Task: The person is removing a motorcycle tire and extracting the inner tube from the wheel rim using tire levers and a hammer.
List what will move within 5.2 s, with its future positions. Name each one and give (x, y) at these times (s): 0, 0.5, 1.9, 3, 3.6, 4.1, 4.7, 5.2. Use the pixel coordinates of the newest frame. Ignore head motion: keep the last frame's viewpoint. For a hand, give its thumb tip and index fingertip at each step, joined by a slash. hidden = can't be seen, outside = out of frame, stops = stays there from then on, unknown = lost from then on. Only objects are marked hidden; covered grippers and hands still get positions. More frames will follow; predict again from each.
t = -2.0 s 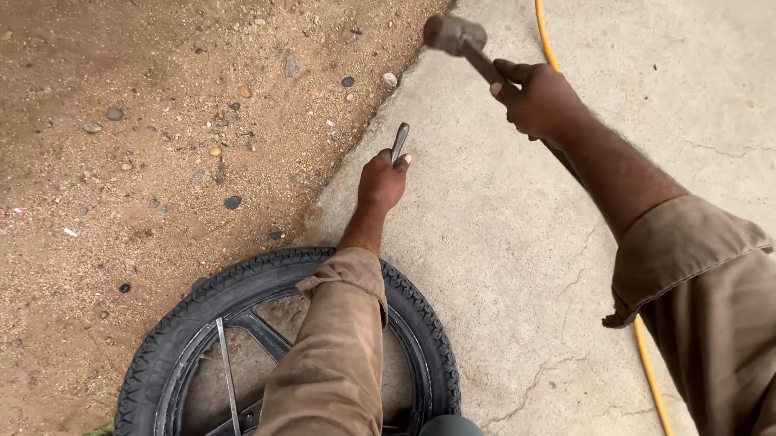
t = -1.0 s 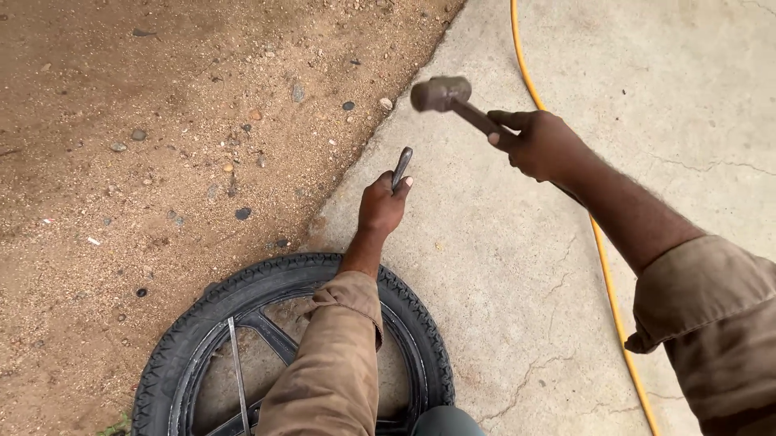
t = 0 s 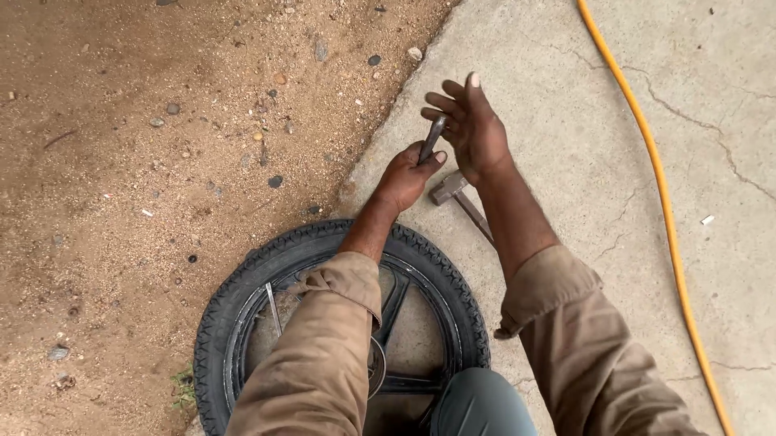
flat steel tire lever: (428, 145) (443, 227) (398, 286) (397, 270) (402, 266) (424, 266) (435, 287) (431, 302)
thin tire lever with forked handle: (278, 325) (278, 325) (283, 359) (282, 307) (124, 334) outside outside outside
motorcycle wheel with tire: (342, 363) (342, 363) (342, 363) (342, 363) (321, 357) (333, 342) (322, 377) (328, 359)
left hand: (445, 155)/(439, 160) (460, 217)/(457, 219) (312, 378)/(291, 351) (305, 347)/(293, 346) (61, 394)/(57, 387) outside (301, 422)/(284, 374) (301, 390)/(275, 372)
right hand: (476, 80)/(443, 86) (468, 168)/(456, 203) (382, 333)/(387, 337) (386, 337)/(403, 329) (409, 333)/(424, 322) (418, 338)/(431, 326) (426, 341)/(432, 338) (425, 363)/(438, 359)

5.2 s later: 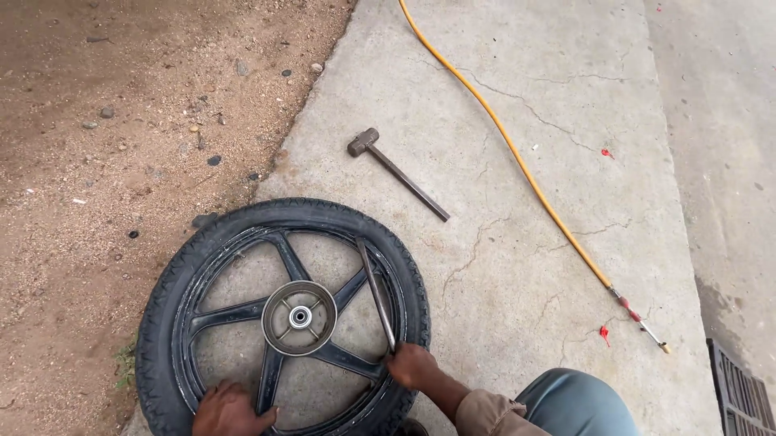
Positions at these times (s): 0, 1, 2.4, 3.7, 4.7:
flat steel tire lever: (378, 303) (401, 314) (466, 350) (450, 352) (445, 342)
motorcycle wheel with tire: (295, 320) (303, 359) (298, 336) (296, 328) (291, 329)
left hand: (275, 413)/(244, 409) (304, 310)/(280, 291) (403, 358)/(356, 320) (406, 371)/(358, 342) (404, 367)/(355, 338)
right hand: (388, 356)/(400, 356) (420, 357)/(423, 353) (513, 348)/(489, 362) (491, 355)/(490, 355) (489, 341)/(484, 340)

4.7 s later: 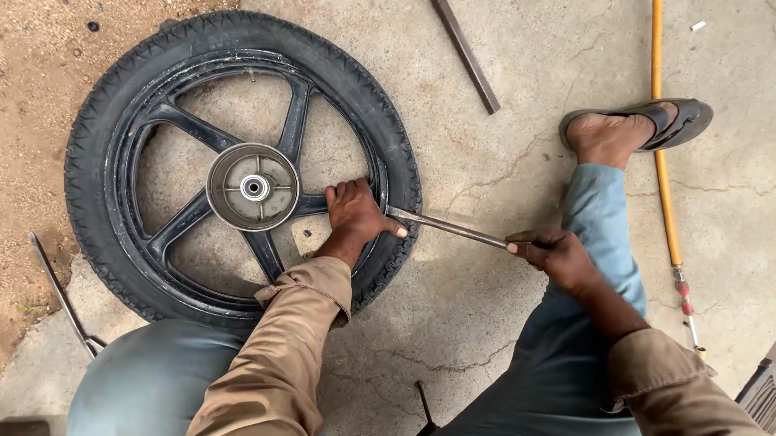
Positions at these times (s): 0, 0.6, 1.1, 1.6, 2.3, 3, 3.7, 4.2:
flat steel tire lever: (461, 231) (459, 243) (445, 237) (441, 234) (451, 230) (431, 272) (428, 276) (417, 282)
motorcycle wheel with tire: (252, 187) (256, 187) (251, 178) (253, 201) (242, 174) (228, 227) (227, 220) (228, 214)
left hand: (404, 240)/(362, 189) (403, 236)/(361, 190) (400, 230)/(359, 182) (403, 244)/(353, 199) (393, 217)/(383, 211) (380, 260)/(364, 256) (384, 257)/(369, 255) (386, 252)/(344, 244)
right hand: (512, 252)/(508, 246) (499, 262)/(497, 252) (477, 258)/(480, 249) (465, 237)/(469, 231) (484, 251)/(478, 238) (460, 291)/(455, 277) (457, 296)/(452, 283) (441, 286)/(440, 265)

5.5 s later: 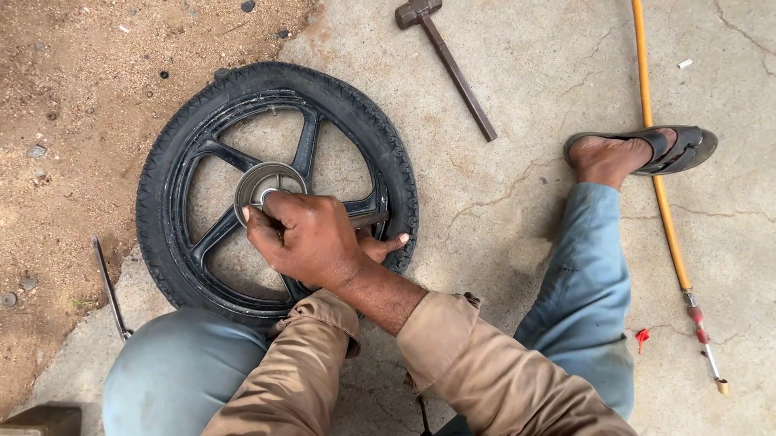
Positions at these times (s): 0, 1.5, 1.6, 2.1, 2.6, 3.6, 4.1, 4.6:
flat steel tire lever: (346, 220) (401, 262) (431, 251) (484, 213) (487, 222) (324, 236) (365, 245) (485, 220)
motorcycle wheel with tire: (274, 197) (293, 186) (292, 185) (290, 191) (287, 188) (283, 194) (295, 185) (295, 187)
left hand: (406, 235)/(367, 234) (415, 265)/(381, 222) (417, 255)/(382, 215) (418, 242)/(386, 229) (421, 242)/(385, 231) (425, 260)/(370, 224) (429, 278)/(379, 243) (421, 246)/(400, 235)
right hand: (250, 212)/(280, 228) (385, 313)/(400, 316) (464, 268)/(453, 280) (576, 195)/(541, 223) (585, 221)/(561, 236) (232, 277)/(259, 272) (317, 333)/(337, 324) (584, 197)/(552, 225)

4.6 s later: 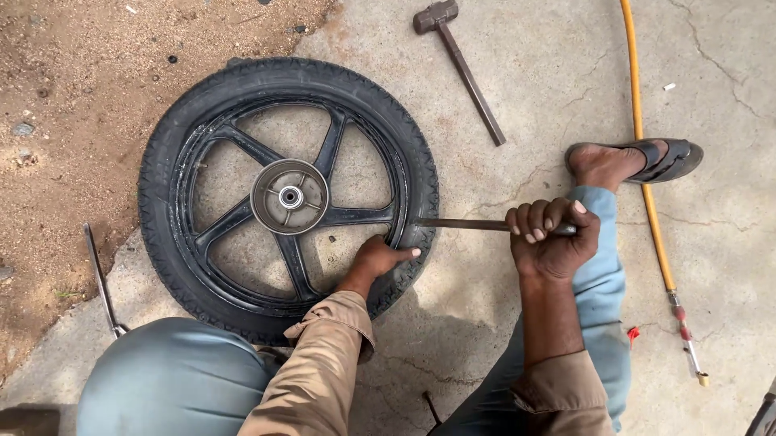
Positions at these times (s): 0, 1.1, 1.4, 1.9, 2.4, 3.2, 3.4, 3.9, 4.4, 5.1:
flat steel tire lever: (490, 225) (321, 223) (358, 251) (486, 206) (488, 192) (488, 192) (486, 182) (368, 192) (408, 222) (506, 208)
motorcycle wheel with tire: (290, 197) (283, 185) (289, 186) (292, 187) (285, 197) (286, 197) (286, 197) (296, 181) (296, 188) (296, 198)
left hand: (416, 255)/(393, 245) (425, 282)/(366, 239) (404, 298)/(368, 248) (420, 240)/(388, 216) (422, 232)/(385, 226) (424, 231)/(387, 230) (424, 233)/(385, 231) (435, 224)/(392, 204) unknown
right hand: (580, 202)/(552, 228) (222, 237)/(246, 244) (295, 332)/(302, 320) (589, 196)/(556, 212) (577, 176)/(558, 190) (576, 175)/(560, 188) (562, 157)/(539, 175) (297, 206)/(310, 216) (346, 292)/(351, 291) (590, 197)/(576, 220)

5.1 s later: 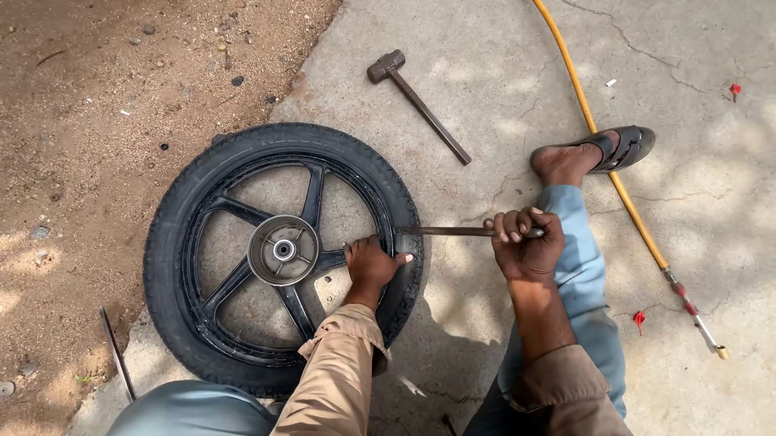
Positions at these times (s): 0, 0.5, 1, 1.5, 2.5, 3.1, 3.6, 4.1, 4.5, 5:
flat steel tire lever: (468, 231) (467, 237) (332, 244) (369, 259) (428, 213) (333, 257) (389, 252) (468, 232) (457, 228) (461, 207)
motorcycle wheel with tire: (284, 252) (282, 255) (280, 239) (286, 221) (283, 239) (289, 232) (288, 237) (281, 241) stops
left hand: (411, 257)/(370, 233) (412, 265)/(372, 247) (408, 272)/(366, 249) (385, 304)/(354, 276) (414, 266)/(377, 264) (425, 280)/(376, 256) (419, 301)/(381, 261) (414, 263)/(381, 252) (416, 267)/(382, 257) (416, 260)/(381, 249)
right hand: (540, 209)/(531, 232) (541, 217)/(532, 233) (262, 266)/(279, 270) (361, 306)/(366, 307) (481, 191)/(458, 213) (262, 305)/(281, 300) (398, 281)/(396, 290) (547, 211)/(535, 230) (522, 202)/(504, 226) (531, 175)/(515, 199)

